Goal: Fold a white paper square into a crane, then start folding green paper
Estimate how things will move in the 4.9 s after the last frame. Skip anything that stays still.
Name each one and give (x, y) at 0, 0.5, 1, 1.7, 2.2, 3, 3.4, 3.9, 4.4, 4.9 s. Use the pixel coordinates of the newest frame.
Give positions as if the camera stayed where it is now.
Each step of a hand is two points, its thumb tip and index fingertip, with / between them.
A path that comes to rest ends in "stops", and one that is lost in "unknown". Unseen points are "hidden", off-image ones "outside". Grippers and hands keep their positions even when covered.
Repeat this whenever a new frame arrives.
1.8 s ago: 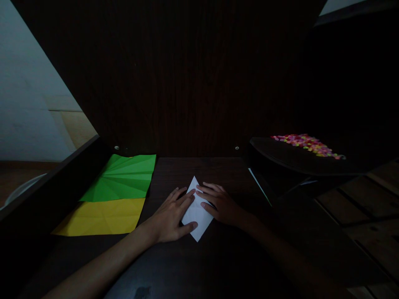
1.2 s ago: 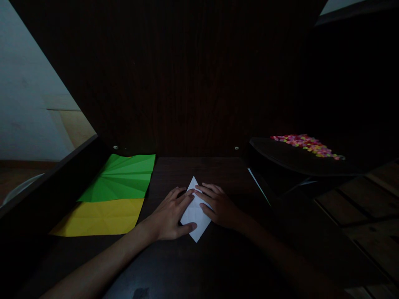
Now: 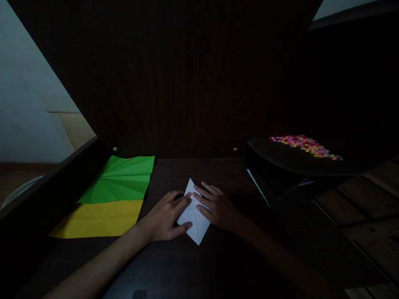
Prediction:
left hand: (190, 226)/(194, 200) (188, 224)/(192, 202) (187, 215)/(194, 198) (185, 214)/(194, 198) (187, 215)/(194, 198) (189, 222)/(193, 200) (191, 232)/(193, 198) (188, 220)/(193, 198) (188, 216)/(193, 199) (189, 216)/(193, 199)
right hand: (199, 207)/(191, 195) (198, 207)/(192, 197) (197, 208)/(196, 202) (198, 208)/(199, 206) (201, 206)/(197, 203) (208, 201)/(202, 198) (215, 197)/(203, 199) (226, 193)/(218, 196) (216, 211)/(206, 211) (204, 212)/(197, 210)

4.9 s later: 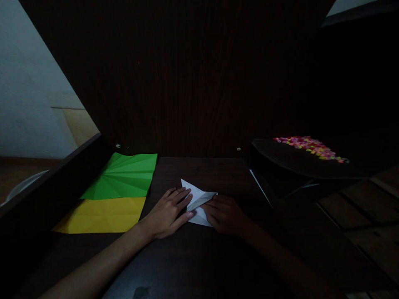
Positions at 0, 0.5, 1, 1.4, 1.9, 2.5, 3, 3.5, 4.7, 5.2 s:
white origami paper: (198, 203) (205, 200) (201, 199) (200, 197) (199, 196) (202, 195) (202, 194) (201, 195) (200, 195) (199, 199)
left hand: (191, 215)/(195, 198) (193, 218)/(196, 203) (193, 222)/(197, 205) (193, 223)/(198, 207) (192, 223)/(198, 209) (188, 208)/(190, 186) (187, 210)/(191, 187) (188, 208)/(191, 185) (183, 201)/(195, 195) (186, 205)/(191, 199)
right hand: (206, 212)/(199, 209) (215, 196)/(212, 200) (208, 210)/(203, 202) (206, 220)/(198, 200) (206, 215)/(197, 204) (206, 211)/(198, 194) (205, 210)/(200, 187) (205, 211)/(197, 190) (200, 214)/(191, 198) (201, 210)/(195, 197)

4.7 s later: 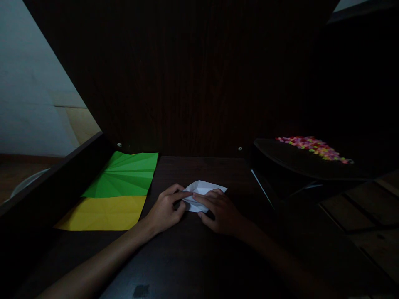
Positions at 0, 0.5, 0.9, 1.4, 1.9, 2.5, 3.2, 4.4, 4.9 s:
left hand: (184, 201)/(196, 195) (186, 204)/(191, 198) (190, 204)/(193, 203) (189, 200)/(191, 201) (189, 200)/(194, 200) (189, 200)/(192, 202) (190, 202)/(189, 203) (187, 203)/(190, 195) (182, 205)/(194, 198)
right hand: (201, 213)/(191, 198) (202, 210)/(196, 197) (204, 206)/(198, 194) (206, 206)/(200, 195) (206, 208)/(196, 190) (205, 208)/(199, 200) (200, 206)/(197, 198) (203, 202)/(201, 188) (203, 202)/(199, 190)

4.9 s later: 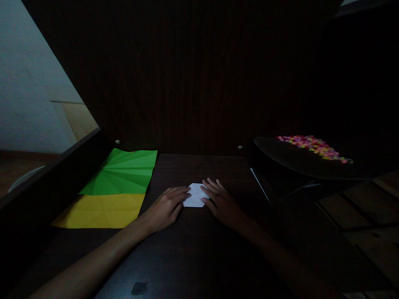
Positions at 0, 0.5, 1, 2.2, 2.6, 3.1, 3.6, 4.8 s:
white origami paper: (196, 195) (197, 194) (197, 201) (198, 204) (198, 207) (201, 211) (201, 210) (175, 195)
left hand: (181, 203)/(193, 196) (185, 207)/(193, 199) (194, 219)/(198, 210) (192, 234)/(204, 204) (191, 246)/(204, 209) (194, 255)/(207, 216) (194, 256)/(209, 219) (198, 209)/(199, 203)
right hand: (202, 200)/(198, 188) (204, 194)/(205, 180) (206, 194)/(202, 182) (204, 196)/(200, 178) (208, 185)/(208, 173) (210, 188)/(210, 181) (209, 188)/(207, 181) (205, 208)/(206, 209)

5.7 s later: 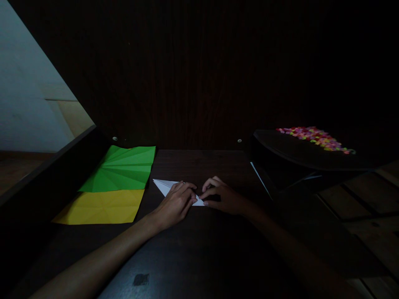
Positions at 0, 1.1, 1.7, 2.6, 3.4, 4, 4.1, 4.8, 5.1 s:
left hand: (195, 199)/(196, 201) (198, 204)/(197, 201) (196, 201)/(196, 202) (197, 201)/(198, 201) (195, 200)/(199, 195) (194, 207)/(201, 198) (194, 206)/(201, 200) (194, 206)/(202, 197) (192, 208)/(204, 201)

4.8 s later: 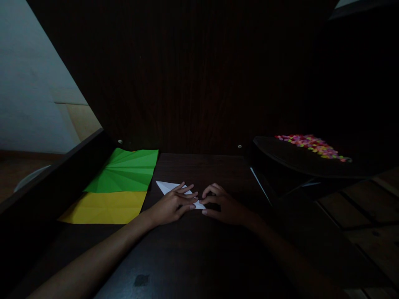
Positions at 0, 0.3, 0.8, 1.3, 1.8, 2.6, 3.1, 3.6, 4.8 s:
white origami paper: (176, 189) (176, 190) (174, 191) (173, 189) (168, 189) (170, 186) (172, 185) (175, 183) (184, 191)
left hand: (195, 209)/(203, 201) (193, 212)/(204, 204) (192, 208)/(200, 201) (191, 206)/(199, 201) (190, 204)/(198, 199) (189, 204)/(197, 201) (192, 207)/(201, 203) (188, 202)/(198, 196) (192, 206)/(200, 203)
right hand: (203, 212)/(200, 207) (202, 214)/(200, 208) (201, 205)/(201, 208) (200, 206)/(200, 204) (202, 201)/(199, 199) (203, 203)/(200, 206) (204, 206)/(201, 206) (206, 206)/(201, 206) (204, 202)/(201, 203)

